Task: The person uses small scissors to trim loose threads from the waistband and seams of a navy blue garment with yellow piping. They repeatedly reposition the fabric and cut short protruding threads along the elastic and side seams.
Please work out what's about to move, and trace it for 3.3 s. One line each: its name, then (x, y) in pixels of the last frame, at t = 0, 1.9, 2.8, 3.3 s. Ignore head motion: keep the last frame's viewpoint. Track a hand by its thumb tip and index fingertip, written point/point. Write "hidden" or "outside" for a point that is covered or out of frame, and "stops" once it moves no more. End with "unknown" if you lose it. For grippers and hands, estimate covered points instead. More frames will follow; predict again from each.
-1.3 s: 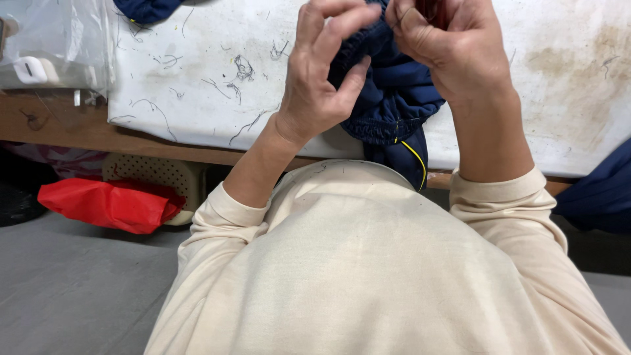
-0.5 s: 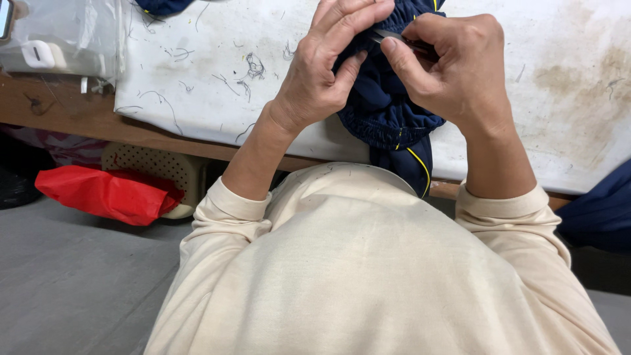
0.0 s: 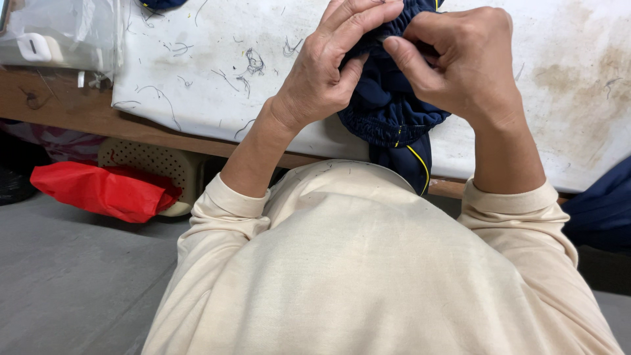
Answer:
navy track pants with yellow piping: (386, 99) (403, 83) (395, 92) (392, 97)
small red-handled thread snips: (414, 47) hidden (457, 21) (464, 63)
left hand: (354, 55)/(398, 15) (342, 71)/(337, 66) (362, 90)/(374, 49) (375, 72)/(387, 35)

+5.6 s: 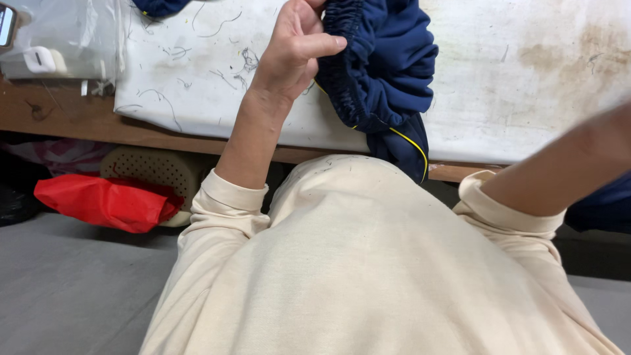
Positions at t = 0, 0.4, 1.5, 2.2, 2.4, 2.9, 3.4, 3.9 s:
navy track pants with yellow piping: (385, 79) (384, 80) (381, 37) (347, 74) (351, 71) (349, 69) (339, 44) (355, 63)
small red-handled thread snips: hidden (430, 10) (378, 91) (388, 35) (394, 57) (376, 33) (344, 59) (399, 62)
left hand: (341, 43)/outside (359, 60)/outside (332, 72)/outside (319, 78)/(289, 3) (316, 77)/(283, 4) (283, 83)/outside (273, 87)/(273, 0) (287, 89)/outside

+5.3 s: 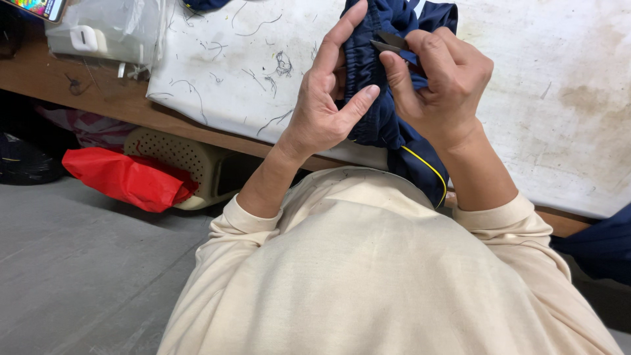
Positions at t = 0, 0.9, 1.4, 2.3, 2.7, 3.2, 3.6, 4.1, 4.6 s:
navy track pants with yellow piping: (385, 104) (382, 104) (385, 103) (385, 104) (384, 106) (394, 81) (382, 94) (423, 99) (424, 120)
small red-handled thread snips: (399, 49) (405, 73) (401, 64) (406, 72) (402, 72) (423, 72) (395, 52) (518, 49) (472, 80)
left hand: (376, 90)/(354, 16) (360, 53)/(361, 21) (368, 52)/(374, 25) (363, 56)/(363, 23) (365, 60)/(370, 32) (367, 60)/(366, 31) (371, 49)/(376, 28) (426, 46)/outside (428, 74)/(442, 33)
right hand: (384, 49)/(407, 48) (391, 72)/(413, 68) (393, 67)/(413, 67) (387, 72)/(406, 73) (385, 68)/(405, 74) (390, 66)/(407, 52) (401, 55)/(404, 52) (504, 55)/(497, 47) (449, 73)/(465, 79)

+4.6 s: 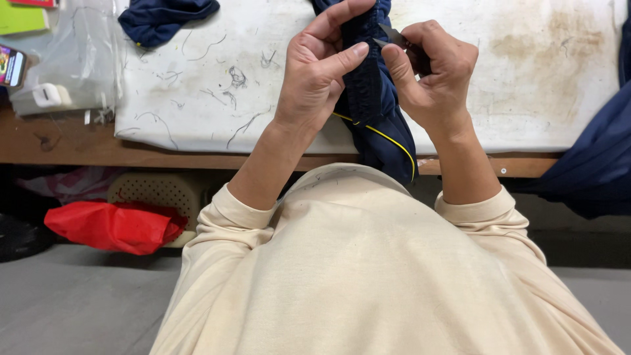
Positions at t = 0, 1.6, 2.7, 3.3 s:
navy track pants with yellow piping: (373, 94) (361, 75) (341, 86) (314, 86)
left hand: (364, 51)/(365, 12) (334, 81)/(324, 7) (276, 75)/(241, 51) (237, 89)/(260, 69)
right hand: (381, 45)/(399, 49) outside (362, 59)/(373, 66) (345, 58)/(343, 49)

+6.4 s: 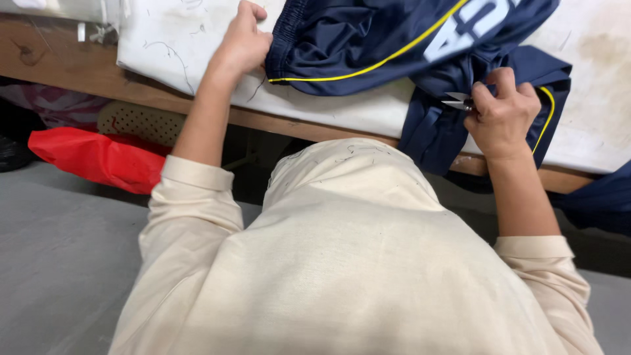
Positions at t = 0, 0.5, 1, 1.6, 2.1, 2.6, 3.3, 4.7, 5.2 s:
navy track pants with yellow piping: (414, 44) (449, 39) (456, 2) (398, 58) (386, 69) (386, 69) (385, 71) (398, 57) (405, 53)
small red-handled thread snips: (463, 103) hidden hidden (487, 89) (423, 78) (448, 78) (409, 99) hidden (512, 99)
right hand: (490, 97)/(484, 82) (544, 32)/(538, 15) (604, 35)/(602, 17) (504, 94)/(496, 79) (432, 75)/(423, 56) (423, 68)/(427, 68) (413, 97)/(401, 90) (365, 91)/(389, 100) (514, 102)/(518, 99)

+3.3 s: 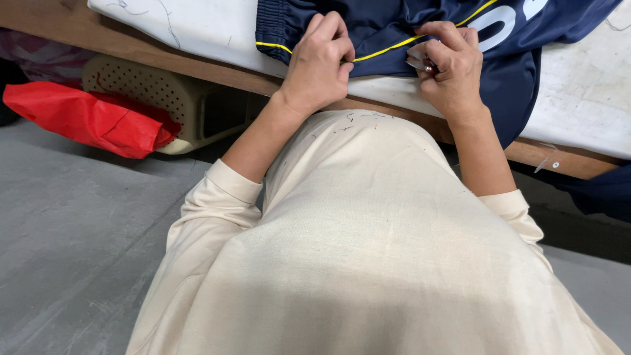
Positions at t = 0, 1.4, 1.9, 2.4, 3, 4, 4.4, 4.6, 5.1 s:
navy track pants with yellow piping: (399, 30) (416, 12) (425, 8) (422, 6) outside (422, 31) (412, 29) (444, 18) (443, 8)
small red-handled thread snips: (424, 65) hidden (541, 70) outside outside outside outside outside outside
left hand: (347, 64)/(345, 62) (353, 47)/(348, 45) (285, 52)/(300, 17) outside outside outside outside outside outside
right hand: (429, 63)/(416, 53) (375, 53)/(402, 64) (543, 73)/(549, 70) outside outside outside outside outside outside

